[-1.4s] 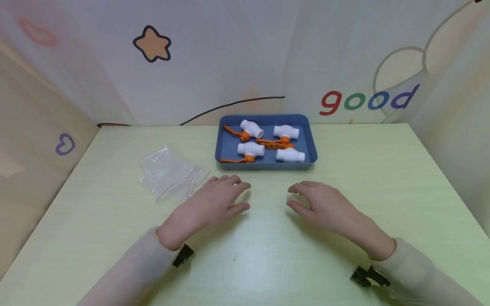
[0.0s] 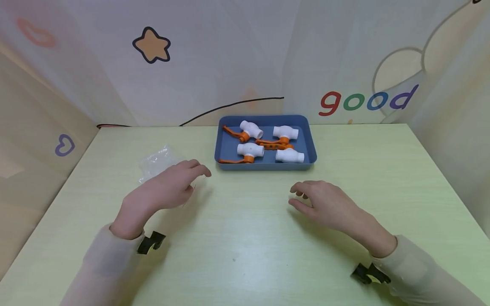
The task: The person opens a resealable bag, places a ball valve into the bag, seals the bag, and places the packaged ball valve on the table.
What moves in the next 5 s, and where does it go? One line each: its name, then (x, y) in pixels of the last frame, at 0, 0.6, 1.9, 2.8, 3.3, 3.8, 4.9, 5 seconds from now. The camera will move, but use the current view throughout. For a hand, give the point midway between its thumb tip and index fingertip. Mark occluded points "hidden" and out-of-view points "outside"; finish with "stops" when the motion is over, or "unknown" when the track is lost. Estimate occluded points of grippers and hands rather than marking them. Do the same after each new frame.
clear resealable bag with red seal line: (162, 163) (162, 163) (178, 178) (184, 177) (192, 176) (201, 179) (233, 183) (236, 184)
left hand: (204, 178) (172, 172) (187, 183) (194, 180) (201, 178) (212, 180) (243, 186) (246, 186)

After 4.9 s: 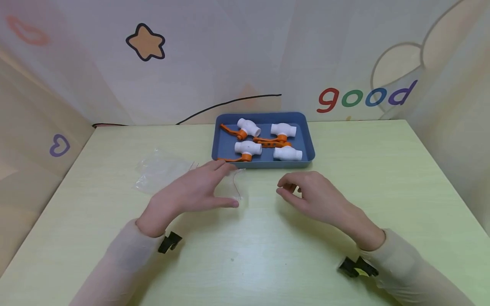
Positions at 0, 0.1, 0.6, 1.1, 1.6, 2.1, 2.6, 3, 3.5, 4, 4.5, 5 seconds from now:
clear resealable bag with red seal line: (227, 186) (231, 187) (243, 189) (250, 191) (256, 189) stops
left hand: (241, 185) (244, 185) (255, 187) (261, 191) (261, 187) (258, 185) (256, 187) (258, 188) (257, 188) (246, 187) (252, 186) (254, 184)
right hand: (278, 190) (277, 190) (270, 191) (269, 194) (272, 189) (274, 182) (272, 188) (269, 185) (270, 183) (272, 183) (268, 185) (267, 186)

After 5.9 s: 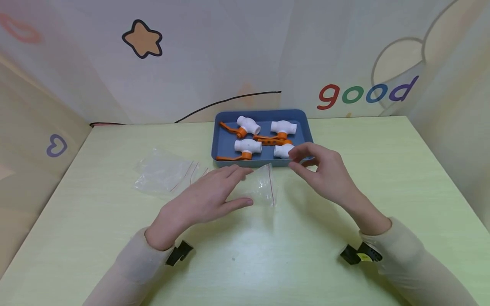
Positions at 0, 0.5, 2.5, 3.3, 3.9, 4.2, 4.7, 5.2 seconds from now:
clear resealable bag with red seal line: (254, 185) (254, 186) (253, 187) (252, 186) (249, 183) (247, 183) (243, 178) (242, 176)
white ball valve with orange handle: (285, 150) (285, 150) (282, 142) (284, 143) (292, 144) (296, 148) (293, 156) (289, 164)
left hand: (254, 184) (253, 185) (253, 186) (252, 185) (248, 182) (246, 180) (244, 176) (243, 175)
right hand: (289, 160) (290, 148) (289, 141) (292, 140) (301, 142) (306, 146) (305, 152) (300, 159)

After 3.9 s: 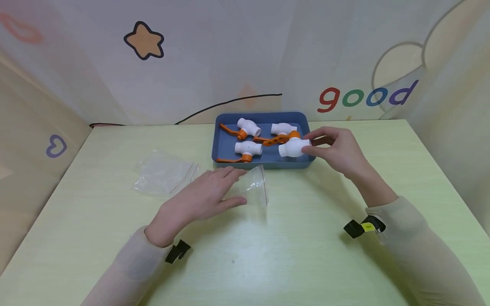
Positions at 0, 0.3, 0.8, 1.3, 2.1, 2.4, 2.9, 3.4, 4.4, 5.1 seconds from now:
clear resealable bag with red seal line: (250, 185) (247, 185) (244, 180) (242, 178) (247, 181) (247, 183) (248, 182) (247, 182) (248, 180) (247, 177)
white ball valve with orange handle: (293, 146) (296, 150) (294, 158) (289, 166) (278, 172) (276, 175) (270, 176) (262, 180) (253, 179) (251, 175)
left hand: (249, 184) (247, 182) (244, 178) (243, 177) (247, 181) (249, 183) (252, 180) (254, 179) (254, 177) (253, 174)
right hand: (302, 144) (306, 148) (305, 155) (301, 161) (289, 167) (287, 170) (284, 173) (276, 178) (267, 177) (265, 179)

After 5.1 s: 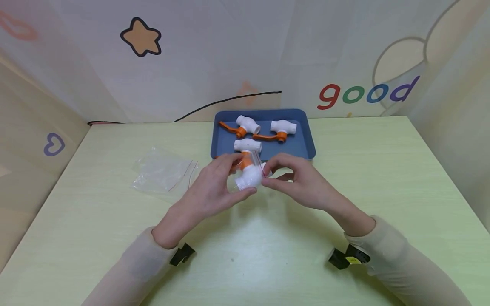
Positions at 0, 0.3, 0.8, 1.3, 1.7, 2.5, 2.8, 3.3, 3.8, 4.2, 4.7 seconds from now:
clear resealable bag with red seal line: (247, 175) (247, 174) (247, 174) (247, 175) (248, 177) (252, 186) stops
white ball valve with orange handle: (250, 173) (250, 173) (249, 174) (249, 176) (250, 178) (256, 183) (257, 184) (258, 184) (256, 185) (259, 185) (261, 185)
left hand: (252, 173) (251, 171) (251, 172) (253, 172) (253, 170) (243, 163) (243, 163) (244, 166) (244, 168) (246, 168) (251, 169)
right hand: (265, 178) (265, 175) (264, 173) (265, 171) (266, 168) (270, 168) (270, 166) (273, 168) (273, 169) (276, 172) (278, 171)

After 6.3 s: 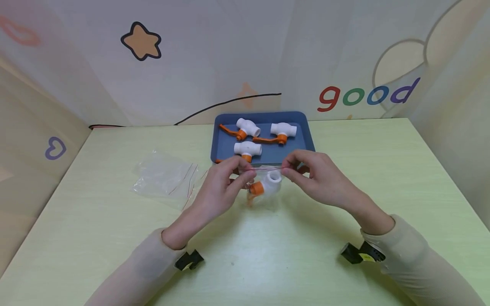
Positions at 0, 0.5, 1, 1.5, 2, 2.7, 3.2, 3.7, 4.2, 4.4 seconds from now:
left hand: (257, 173) (257, 174) (263, 174) (263, 174) (264, 175) (267, 176) (265, 174) (267, 174) (266, 172) (265, 170)

